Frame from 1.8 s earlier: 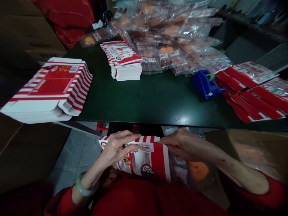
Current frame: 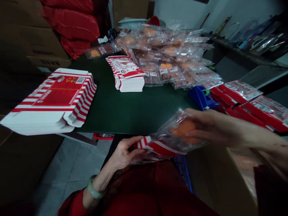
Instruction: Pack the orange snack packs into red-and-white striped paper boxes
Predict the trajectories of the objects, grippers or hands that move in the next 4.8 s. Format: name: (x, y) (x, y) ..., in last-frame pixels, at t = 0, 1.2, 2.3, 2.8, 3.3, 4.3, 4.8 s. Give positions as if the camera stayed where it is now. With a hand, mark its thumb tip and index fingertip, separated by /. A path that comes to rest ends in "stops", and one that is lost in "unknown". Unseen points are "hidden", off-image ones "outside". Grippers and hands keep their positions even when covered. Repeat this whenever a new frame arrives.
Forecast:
red-and-white striped paper box: (153, 151) (147, 157) (148, 150) (142, 168) (148, 157) (145, 147) (147, 146)
left hand: (146, 150)/(147, 140) (143, 156)/(142, 143) (162, 159)/(147, 139) (138, 180)/(142, 174) (151, 157)/(148, 151) (139, 137)/(139, 133) (136, 135)/(135, 132)

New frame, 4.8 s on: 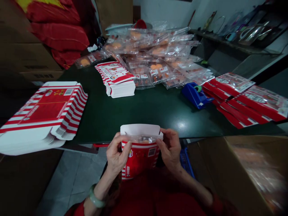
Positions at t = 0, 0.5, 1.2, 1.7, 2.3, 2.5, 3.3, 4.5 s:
red-and-white striped paper box: (140, 153) (137, 152) (140, 152) (143, 155) (142, 154) (143, 156) (147, 157) (145, 159)
left hand: (129, 142)/(127, 139) (153, 147)/(156, 139) (158, 145)/(157, 144) (136, 144)/(129, 128) (129, 141)/(127, 135) (127, 138)/(132, 141) (131, 146)/(136, 147) (136, 151)/(147, 144)
right hand: (158, 139)/(162, 132) (153, 144)/(156, 134) (160, 145)/(159, 136) (162, 144)/(161, 133) (160, 144)/(158, 138) (162, 143)/(156, 144) (168, 145)/(160, 145) (161, 147)/(155, 142)

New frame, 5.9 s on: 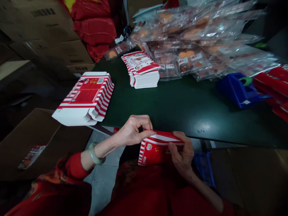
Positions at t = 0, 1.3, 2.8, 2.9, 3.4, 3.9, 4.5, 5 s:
red-and-white striped paper box: (158, 149) (156, 149) (155, 149) (154, 148) (155, 150) (154, 147) (162, 143) (163, 141)
left hand: (157, 133)/(149, 137) (156, 141)/(147, 133) (153, 134)/(151, 136) (154, 133)/(154, 134) (152, 134)/(151, 140) (149, 139)/(146, 139) (154, 129)/(159, 131) unknown
right hand: (171, 142)/(174, 135) (158, 136)/(149, 130) (160, 138)/(160, 140) (159, 139)/(159, 141) (157, 137)/(155, 141) (162, 138)/(160, 135) (255, 94)/(240, 94) (259, 79)/(258, 81)

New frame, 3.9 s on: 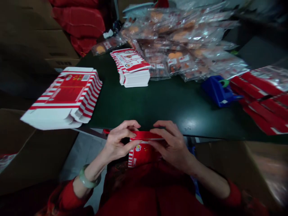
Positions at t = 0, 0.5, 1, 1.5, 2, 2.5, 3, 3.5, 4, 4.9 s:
red-and-white striped paper box: (145, 149) (148, 145) (149, 143) (151, 142) (158, 143) (169, 149) (158, 143) (153, 150) (153, 153) (283, 110)
left hand: (140, 141)/(137, 141) (145, 130)/(150, 132) unknown
right hand: (153, 139)/(151, 136) (233, 96)/(221, 95) (236, 83)/(235, 85) (235, 95)/(230, 97) (203, 141)/(207, 121) (180, 145)/(186, 140) (167, 140)/(175, 130) (170, 145)/(169, 134) (168, 147)/(167, 130) outside

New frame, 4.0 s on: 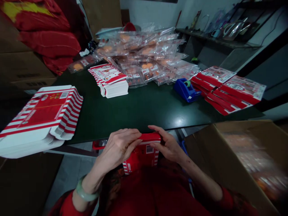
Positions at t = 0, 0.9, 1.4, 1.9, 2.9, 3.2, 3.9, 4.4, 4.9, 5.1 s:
red-and-white striped paper box: (142, 154) (223, 95) (239, 85) (241, 90) stops
red-and-white striped paper box: (107, 74) (107, 74) (107, 72) (108, 73) (150, 84) (132, 150) (83, 207) (82, 199) (82, 191) (69, 208)
left hand: (139, 139)/(143, 136) (181, 112)/(196, 104) (113, 83)/(108, 77) (119, 82)/(118, 79) (133, 90)/(134, 100) (130, 85)/(112, 130) (116, 124)/(122, 131) (88, 140)/(105, 143) (69, 199)/(70, 165) (80, 203)/(83, 209)
right hand: (150, 143)/(147, 128) (257, 89)/(253, 87) (226, 66)/(244, 63) (145, 77)/(146, 81) (166, 90)/(170, 72) (150, 124)/(152, 106) (128, 160)/(121, 157) unknown

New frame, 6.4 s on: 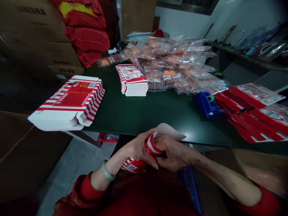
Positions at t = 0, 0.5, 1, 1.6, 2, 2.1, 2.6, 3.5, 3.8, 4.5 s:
red-and-white striped paper box: (148, 150) (148, 139) (152, 150) (159, 148) (159, 140) (158, 141) (158, 144) (155, 139) (159, 142) (155, 142)
left hand: (158, 171)/(166, 133) (147, 130)/(142, 121) (148, 138)/(142, 131) (135, 133)/(133, 121) (138, 126)/(137, 120) (138, 127)/(140, 123) (139, 126)/(140, 125) (144, 127)/(140, 131) (155, 132)/(157, 128) (149, 129)/(155, 130)
right hand: (153, 158)/(159, 165) (151, 145)/(158, 127) (160, 145)/(161, 136) (177, 141)/(179, 131) (173, 135)/(180, 123) (173, 136)/(178, 125) (177, 131)/(176, 129) (170, 128)/(171, 131) (171, 135)/(169, 130) (166, 129)/(163, 130)

